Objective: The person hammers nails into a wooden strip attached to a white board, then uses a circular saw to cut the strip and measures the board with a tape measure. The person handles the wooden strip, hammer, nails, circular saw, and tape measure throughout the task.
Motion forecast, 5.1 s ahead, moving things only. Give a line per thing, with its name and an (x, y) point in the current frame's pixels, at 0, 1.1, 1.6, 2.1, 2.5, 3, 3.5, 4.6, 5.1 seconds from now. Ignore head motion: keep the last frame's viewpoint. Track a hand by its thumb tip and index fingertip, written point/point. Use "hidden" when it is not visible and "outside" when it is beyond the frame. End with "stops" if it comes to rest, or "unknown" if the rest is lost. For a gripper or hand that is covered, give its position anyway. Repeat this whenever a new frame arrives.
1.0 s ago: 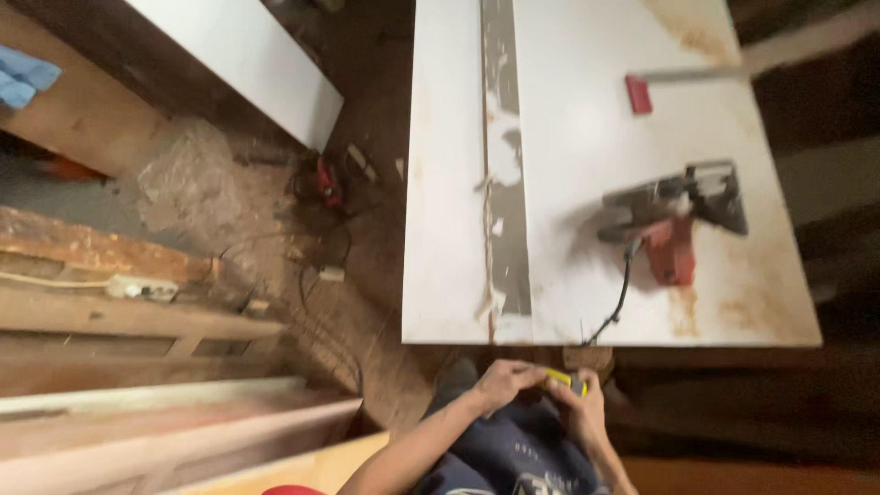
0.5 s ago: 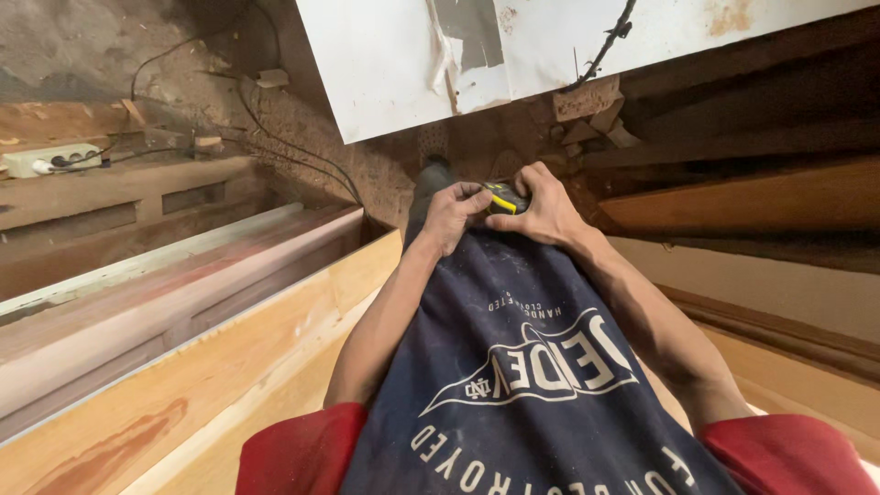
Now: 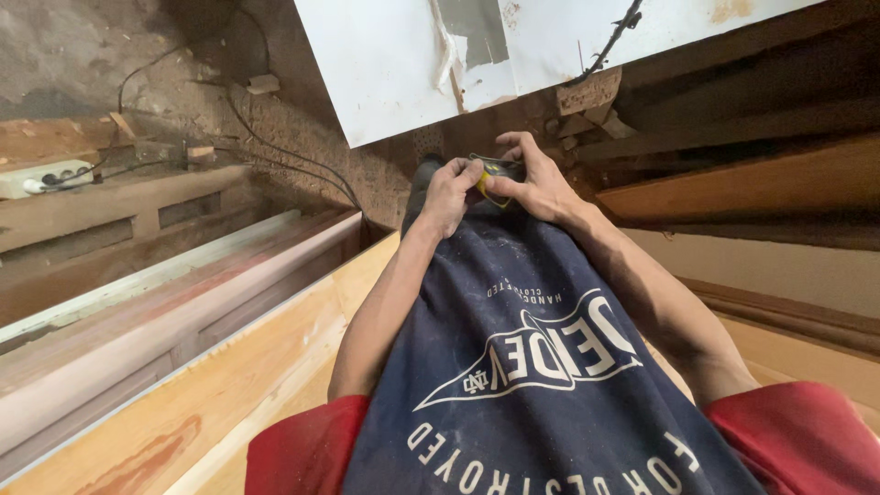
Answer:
yellow and black tape measure: (496, 180) (524, 172) (514, 187) (483, 191) (497, 186) (530, 173) (558, 164) (536, 115) (524, 107)
black power cord of the circular saw: (623, 26) (595, 5) (555, 9) (565, 17) outside (676, 9) stops
left hand: (475, 160)/(478, 166) (533, 156)/(531, 161) (520, 169)/(518, 177) (487, 174)/(485, 183) (500, 170)/(499, 176) (543, 160)/(531, 158) (575, 171)/(552, 148) (571, 112)/(544, 117) (548, 103)/(524, 110)
right hand: (489, 188)/(502, 144) (552, 117)/(566, 96) (526, 137)/(545, 109) (522, 140)/(518, 141) (655, 69)/(654, 66) (600, 135)/(602, 121) (573, 182)/(572, 158) (709, 48)/(689, 48) (708, 46)/(690, 46)

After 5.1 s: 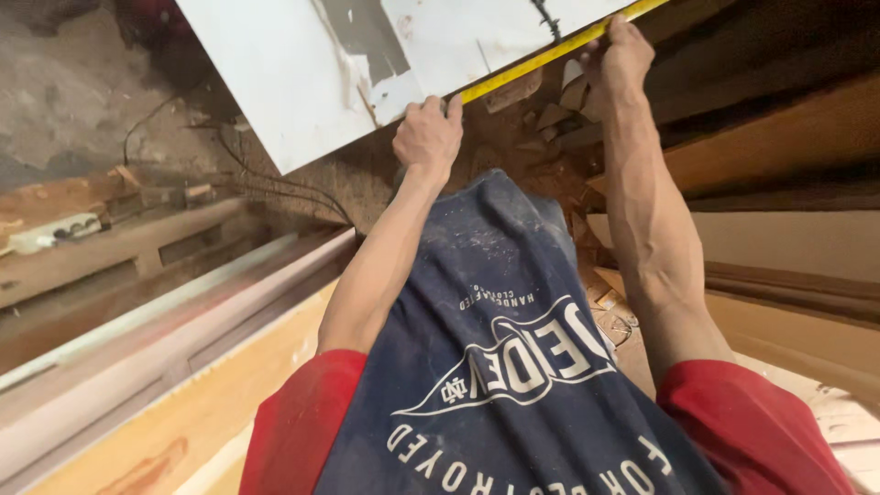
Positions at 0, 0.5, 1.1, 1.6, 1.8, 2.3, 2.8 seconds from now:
yellow and black tape measure: (444, 109) (443, 112) (458, 143) (483, 201) (476, 202) (451, 157) (417, 135)
left hand: (458, 101)/(441, 112) (456, 103)/(441, 114) (471, 124)/(455, 131) (466, 160)/(469, 151) (440, 159)/(446, 156) (331, 170)/(328, 170) (295, 173)/(287, 165)
right hand: (622, 18)/(605, 21) (623, 21)/(604, 26) (637, 35)/(621, 35) (475, 172)/(466, 149) (461, 182)/(447, 158) (441, 162)/(446, 159) (405, 149)/(407, 141)

